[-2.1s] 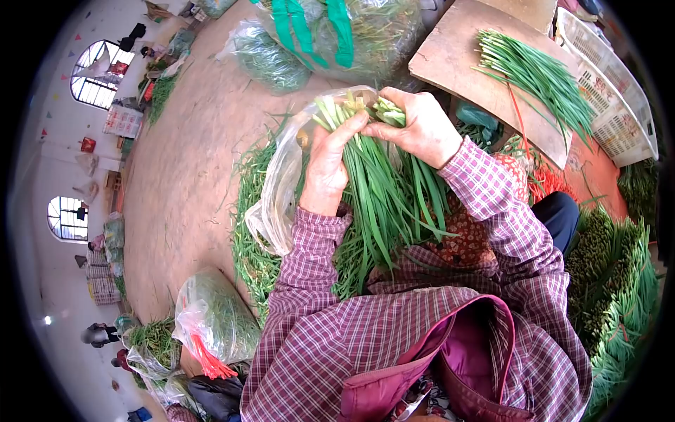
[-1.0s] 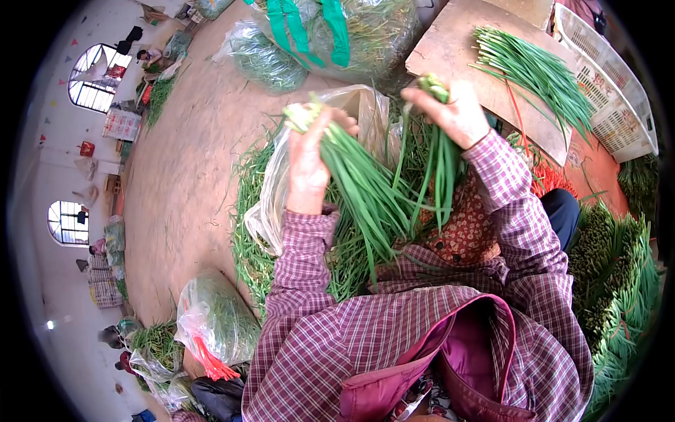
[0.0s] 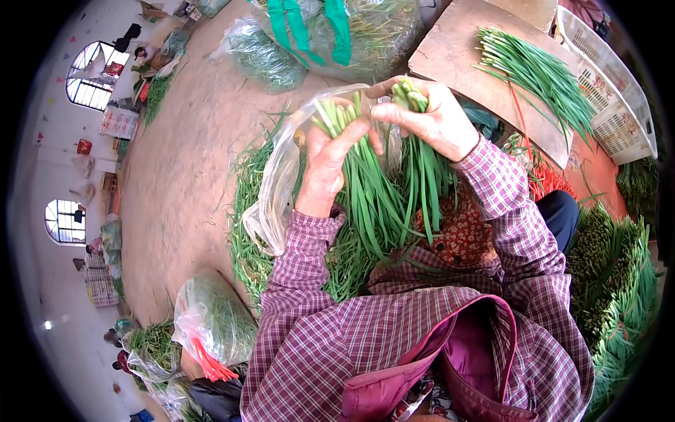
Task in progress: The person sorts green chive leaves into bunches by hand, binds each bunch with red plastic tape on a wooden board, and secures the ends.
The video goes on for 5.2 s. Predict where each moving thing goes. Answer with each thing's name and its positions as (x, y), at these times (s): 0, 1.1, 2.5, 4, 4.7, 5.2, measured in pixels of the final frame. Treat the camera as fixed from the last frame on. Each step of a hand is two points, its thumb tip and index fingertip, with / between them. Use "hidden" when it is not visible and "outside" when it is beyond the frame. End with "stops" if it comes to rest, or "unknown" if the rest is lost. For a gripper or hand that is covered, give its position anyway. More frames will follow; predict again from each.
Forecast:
bunch of green chives: (364, 174) (393, 170) (328, 144) (367, 154) (375, 157) (383, 155)
small bunch of green chives: (424, 158) (437, 158) (470, 100) (402, 158) (413, 162) (420, 149)
left hand: (365, 123)/(354, 106) (397, 121)/(396, 113) (279, 91)/(291, 84) (341, 86)/(353, 71) (361, 97)/(373, 86) (364, 95)/(379, 87)
right hand: (377, 112)/(375, 101) (402, 108)/(402, 111) (483, 46)/(475, 40) (351, 106)/(362, 94) (368, 115)/(367, 96) (382, 94)/(381, 93)

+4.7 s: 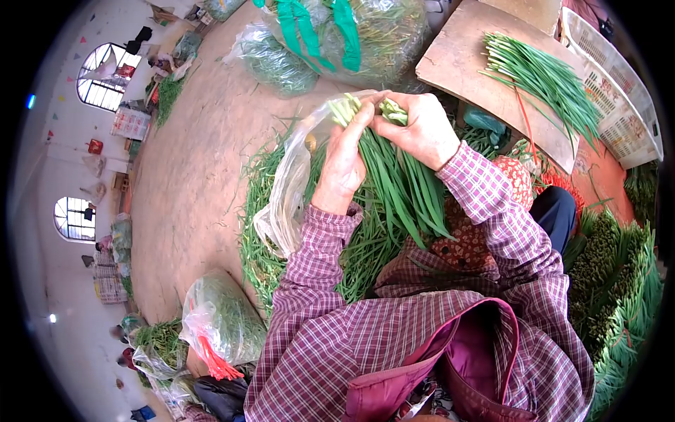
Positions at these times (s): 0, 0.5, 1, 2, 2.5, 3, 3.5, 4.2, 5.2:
bunch of green chives: (380, 164) (388, 161) (402, 160) (425, 167) (412, 175) (312, 115) (314, 97) (572, 163) (541, 67)
small bunch of green chives: (417, 169) (423, 156) hidden hidden hidden hidden hidden hidden hidden
left hand: (366, 106)/(378, 96) (369, 105)/(384, 97) (368, 111)/(388, 104) (428, 146)/(412, 115) (413, 144)/(416, 123) (216, 80)/(224, 74) (337, 73)/(326, 67) (623, 193)/(616, 162) (532, 61)/(525, 38)
right hand: (373, 123)/(373, 105) (386, 103)/(385, 102) (376, 107)/(381, 106) (397, 114)/(394, 112) (367, 107)/(352, 83) (416, 136)/(414, 126) (387, 147)/(405, 58) (537, 146)/(565, 95) (533, 64)/(536, 34)

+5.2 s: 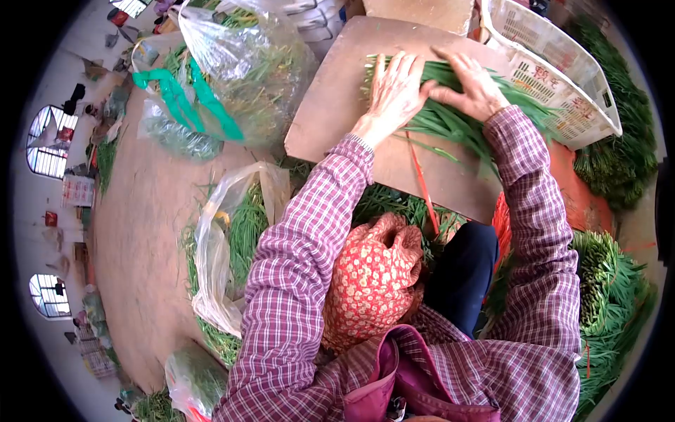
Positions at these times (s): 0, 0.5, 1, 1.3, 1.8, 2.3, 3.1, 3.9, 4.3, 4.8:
bunch of green chives: hidden hidden hidden hidden hidden hidden (218, 246) (211, 248) (229, 251) (248, 249)
left hand: (434, 84)/(423, 55) (207, 196)/(213, 182) (250, 266)/(249, 261) (241, 226)/(240, 219) (243, 192)/(237, 185) (257, 203)/(250, 202) (208, 234)/(202, 226) (230, 264)/(228, 240) (258, 276)/(250, 253) (260, 275)/(254, 252)
right hand: (431, 92)/(435, 48) (421, 80)/(422, 56) (349, 126)/(328, 108) (256, 229)/(259, 218) (252, 195)/(273, 184) (261, 184)/(274, 176) (245, 200)/(252, 185) (241, 292)/(248, 252) (224, 278)/(235, 171) (307, 208)/(303, 215)

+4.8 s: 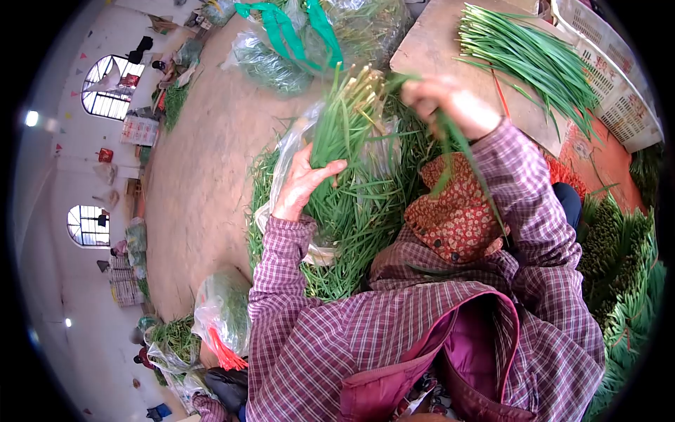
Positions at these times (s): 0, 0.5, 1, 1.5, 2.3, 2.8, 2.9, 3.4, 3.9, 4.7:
bunch of green chives: (337, 137) (338, 134) (318, 145) (326, 142) (334, 142) (309, 147) (315, 146) (325, 151) (322, 148) (334, 154)
left hand: (344, 164)/(341, 145) (351, 159)/(337, 141) (312, 167)/(303, 139) (326, 160)/(314, 130) (326, 158)/(323, 127) (302, 169)/(291, 151) (307, 168)/(296, 149) (319, 167)/(311, 144) (325, 173)/(314, 159) (328, 175)/(318, 156)
right hand: (412, 88)/(404, 101) (364, 114)/(395, 101) (424, 93)/(429, 82) (353, 125)/(371, 111) (370, 124)/(381, 121) (440, 103)/(442, 92) (405, 112)/(404, 98) (356, 125)/(355, 111) (368, 125)/(387, 113) (356, 119)/(373, 110)

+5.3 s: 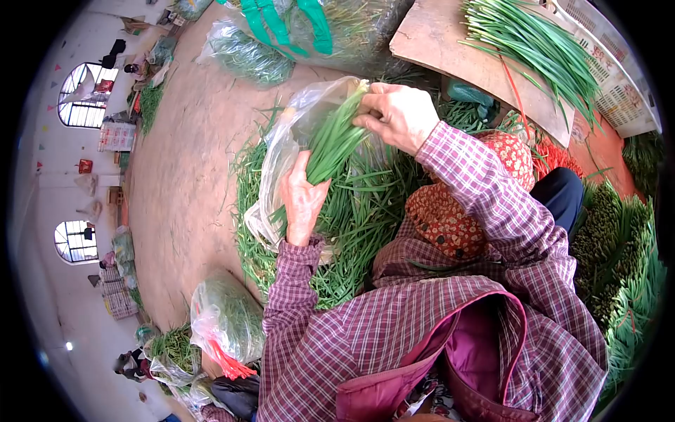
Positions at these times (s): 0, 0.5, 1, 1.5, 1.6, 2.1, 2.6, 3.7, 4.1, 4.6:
bunch of green chives: (331, 148) (331, 156) (331, 160) (338, 163) (338, 163) (355, 160) (351, 167) (348, 156) (346, 153) (341, 154)
left hand: (328, 171)/(316, 153) (342, 188)/(342, 170) (336, 193)/(349, 180) (345, 198)/(359, 188) (343, 197)/(359, 188) (361, 187)/(371, 179) (358, 188)/(360, 190) (351, 175)/(347, 170) stops
right hand: (358, 121)/(367, 109) (364, 111)/(374, 95) (374, 113)/(371, 85) (371, 121)/(363, 101) (372, 109)/(372, 95) (352, 112)/(356, 75) (416, 57)/(415, 60) (423, 135)/(424, 130) (380, 97)/(387, 91) (377, 98)/(387, 101)

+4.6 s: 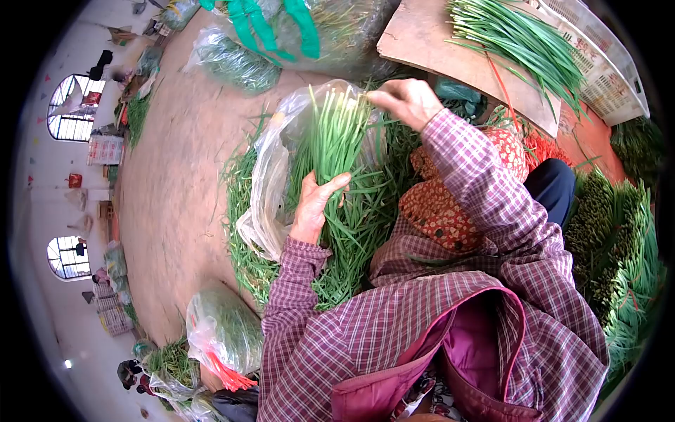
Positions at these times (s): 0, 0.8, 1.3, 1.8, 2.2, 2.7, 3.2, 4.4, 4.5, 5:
bunch of green chives: (334, 154) (325, 162) (326, 161) (330, 164) (335, 163) (337, 159) (338, 158) (383, 132) (377, 137) (361, 161)
left hand: (346, 178)/(341, 169) (333, 188)/(332, 179) (334, 186)/(330, 178) (337, 188)/(334, 182) (346, 187)/(344, 180) (351, 183)/(347, 171) (350, 183)/(343, 173) (339, 173)/(323, 134) (319, 149)/(314, 120) (312, 95)/(323, 79)
right hand: (369, 96)/(379, 99) (369, 113)/(371, 99) (373, 110)/(382, 101) (398, 95)/(394, 82) (366, 124)/(375, 115) (362, 116)/(375, 100) (411, 61)/(415, 50) (379, 127)/(361, 127) (375, 137)/(355, 136) (364, 151)/(348, 161)

